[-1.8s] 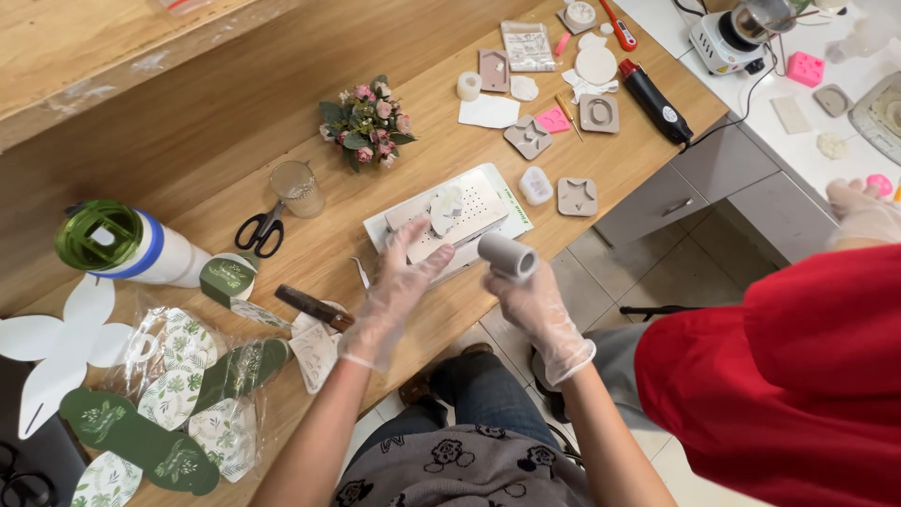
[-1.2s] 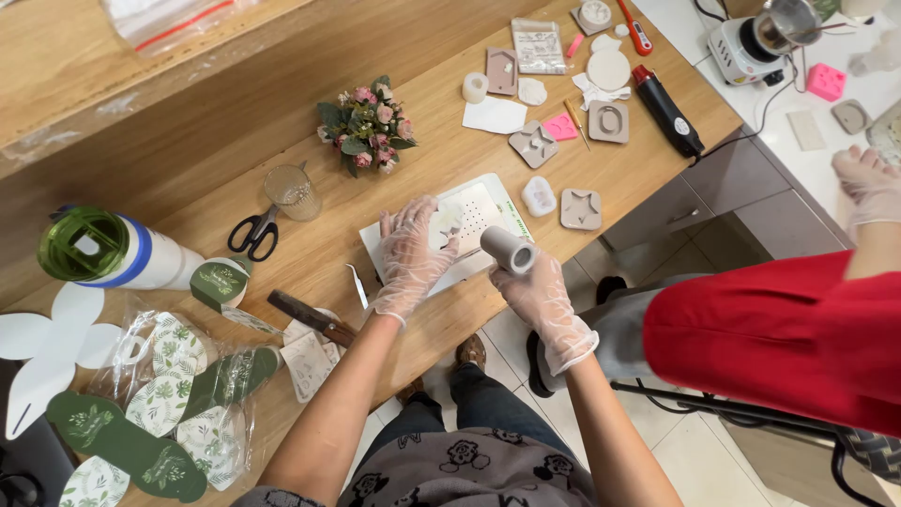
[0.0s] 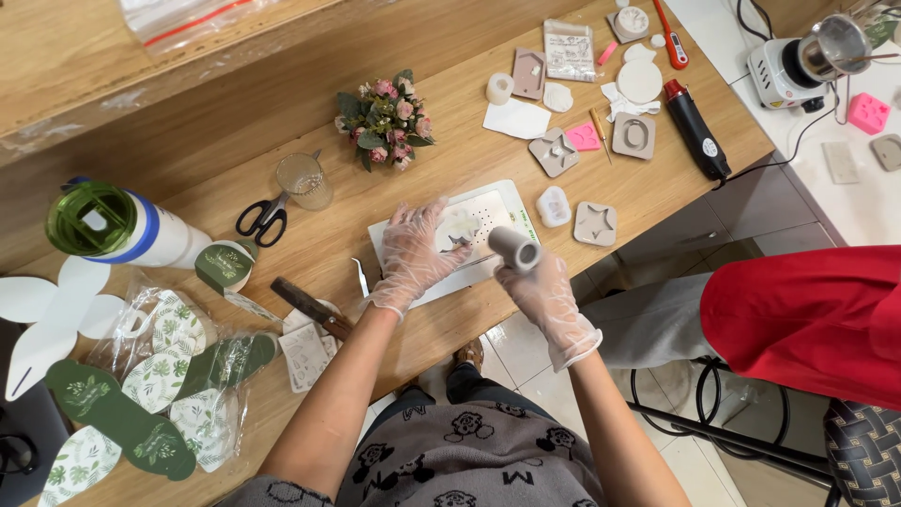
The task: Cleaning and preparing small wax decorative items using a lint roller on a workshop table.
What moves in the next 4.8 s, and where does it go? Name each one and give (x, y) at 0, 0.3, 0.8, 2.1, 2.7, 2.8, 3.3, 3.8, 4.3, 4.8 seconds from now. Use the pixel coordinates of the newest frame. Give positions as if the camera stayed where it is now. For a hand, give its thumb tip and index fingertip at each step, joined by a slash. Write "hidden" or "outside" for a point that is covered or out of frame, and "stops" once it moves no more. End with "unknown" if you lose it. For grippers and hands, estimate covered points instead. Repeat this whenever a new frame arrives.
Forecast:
white handheld tool with grey cylindrical head: (517, 258) (515, 260) (472, 290) (494, 233) (504, 234) (497, 242) (490, 241) (459, 239) (461, 221) (472, 232)
left hand: (472, 249)/(444, 198) (464, 252)/(444, 193) (420, 195)/(459, 179) (457, 255)/(442, 208) (455, 255)/(437, 208) (457, 253)/(434, 208) (461, 254)/(423, 204) stops
right hand: (499, 267)/(508, 263) (498, 276)/(505, 270) (479, 293)/(461, 276) (483, 255)/(492, 246) (491, 254)/(492, 251) (490, 257)/(491, 256) (477, 263)/(482, 250) (449, 264)/(458, 245) (455, 254)/(467, 240) (478, 258)/(486, 248)

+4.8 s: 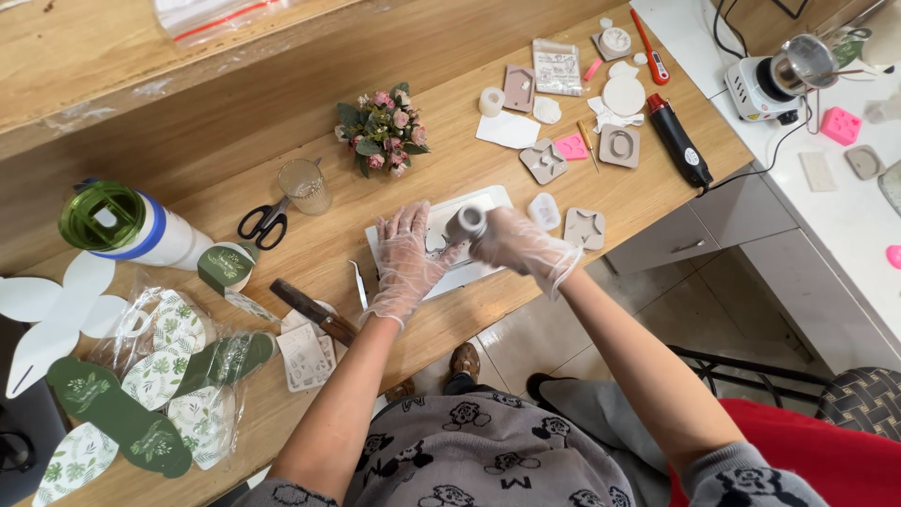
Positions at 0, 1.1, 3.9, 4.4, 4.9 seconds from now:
white handheld tool with grey cylindrical head: (470, 227) (486, 222) (496, 212) (506, 219) (519, 256)
right hand: (477, 251)/(485, 243) (492, 244)/(498, 230) (499, 233)/(498, 224) (506, 240)/(506, 235) (507, 277)/(512, 251)

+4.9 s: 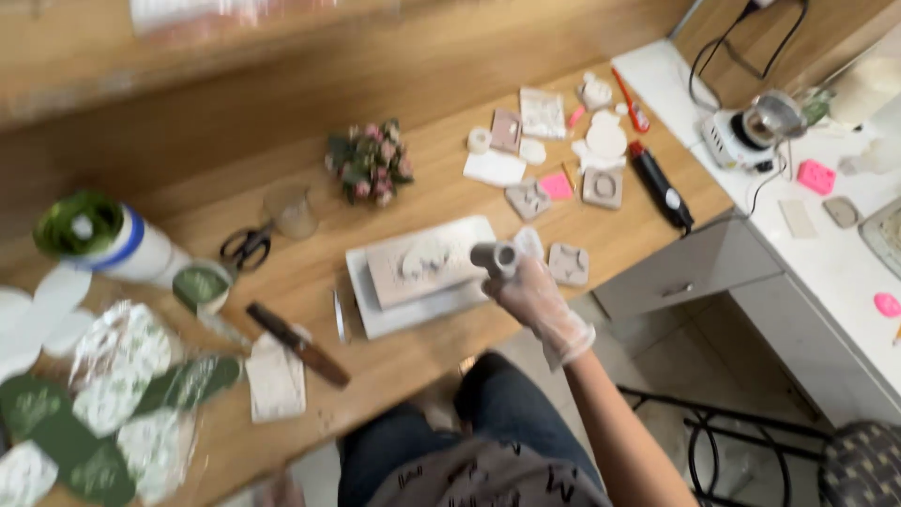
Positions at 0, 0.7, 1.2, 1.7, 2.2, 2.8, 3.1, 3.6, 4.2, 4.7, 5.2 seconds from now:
white handheld tool with grey cylindrical head: (498, 265) (461, 256) (478, 252) (476, 245) (456, 253) (474, 245) (472, 250) (474, 245) (467, 257) (450, 233) (433, 219)
left hand: (297, 462)/(283, 447) (435, 275)/(401, 224) (443, 272)/(407, 221) stops
right hand: (485, 286)/(493, 260) (460, 271)/(467, 264) (463, 276)/(464, 271) (460, 273)/(465, 261) (449, 276)/(451, 263) (457, 276)/(466, 261) (463, 276)/(466, 264) (464, 271)/(469, 257) (464, 277)/(467, 262) (452, 262)/(459, 258) (445, 248)/(451, 246)

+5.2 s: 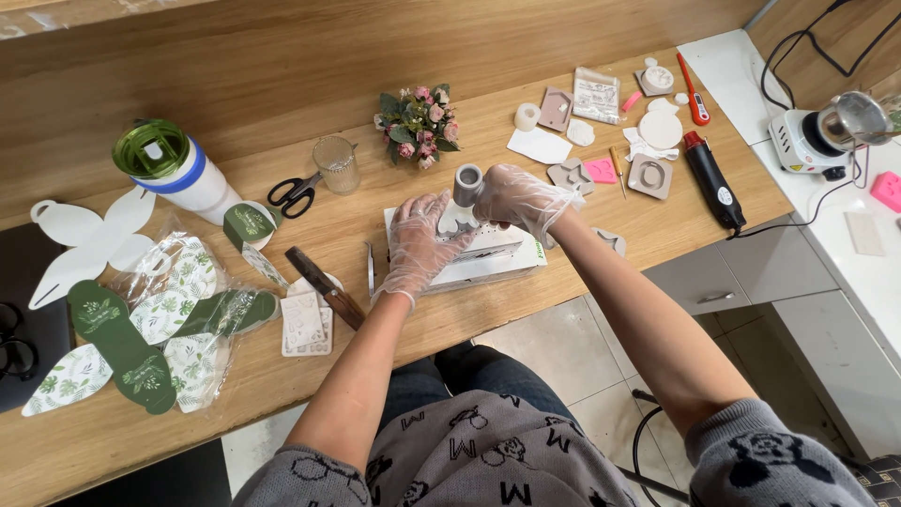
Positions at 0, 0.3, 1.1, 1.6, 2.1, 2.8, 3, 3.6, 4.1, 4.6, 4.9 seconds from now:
white handheld tool with grey cylindrical head: (473, 187) (480, 189) (427, 231) (396, 242) (406, 250) (413, 248) (413, 247) (416, 252) stops
left hand: (473, 237)/(449, 192) (472, 237)/(449, 191) (439, 222)/(425, 219) (393, 206)/(412, 233) (414, 219)/(422, 242) (426, 211)/(431, 239) (425, 213)/(430, 240) (417, 222)/(428, 242) (421, 219)/(432, 240) stops
right hand: (482, 216)/(488, 216) (491, 216)/(498, 218) (409, 257)/(415, 237) (512, 191)/(501, 196) (497, 203)/(493, 194) (498, 202)/(495, 195) (498, 203)/(495, 195) (461, 242)/(446, 182) (439, 239)/(454, 203) (445, 242)/(457, 204) (447, 242)/(457, 205)

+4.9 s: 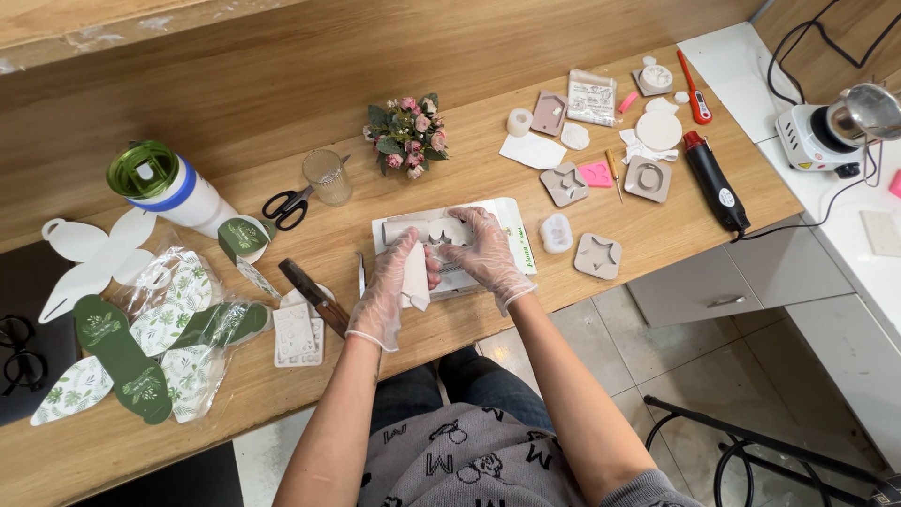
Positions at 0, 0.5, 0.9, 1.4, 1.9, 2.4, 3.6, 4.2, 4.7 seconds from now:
white handheld tool with grey cylindrical head: (411, 261) (407, 260) (408, 262) (410, 262) (410, 262) (404, 238) (436, 226) (455, 228) (463, 222)
left hand: (412, 228)/(425, 252) (405, 227)/(423, 251) (406, 228)/(424, 253) (410, 230)/(424, 254) (409, 229)/(423, 254) (419, 215)/(417, 241) (458, 230)/(447, 240) (481, 238)/(458, 252) (464, 247)/(451, 254)
right hand: (439, 253)/(449, 215) (439, 252)/(449, 215) (441, 252)/(449, 217) (442, 253)/(448, 217) (440, 253)/(448, 218) (463, 211)/(450, 208) (466, 204)/(447, 213) (477, 207)/(462, 221) (481, 206)/(463, 222)

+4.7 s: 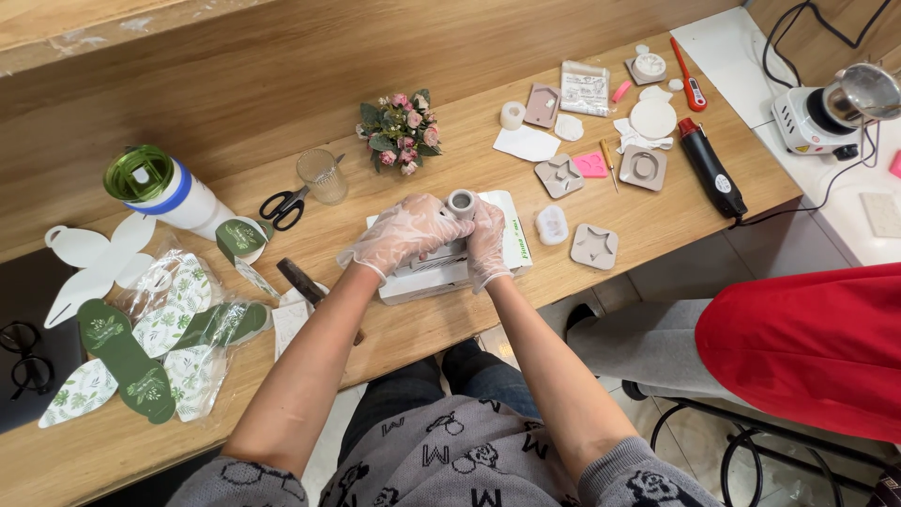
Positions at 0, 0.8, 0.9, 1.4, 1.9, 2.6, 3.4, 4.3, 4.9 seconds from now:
white handheld tool with grey cylindrical head: (452, 210) (433, 205) (445, 207) (421, 200) (445, 204) (445, 205) (441, 202) (416, 198) (437, 204)
left hand: (453, 235)/(441, 243) (447, 227)/(428, 233) (454, 232)/(440, 240) (436, 221)/(418, 228) (459, 226)/(437, 235) (456, 231)/(441, 238) (458, 225)/(435, 230) (435, 218)/(418, 228) (453, 224)/(435, 233)

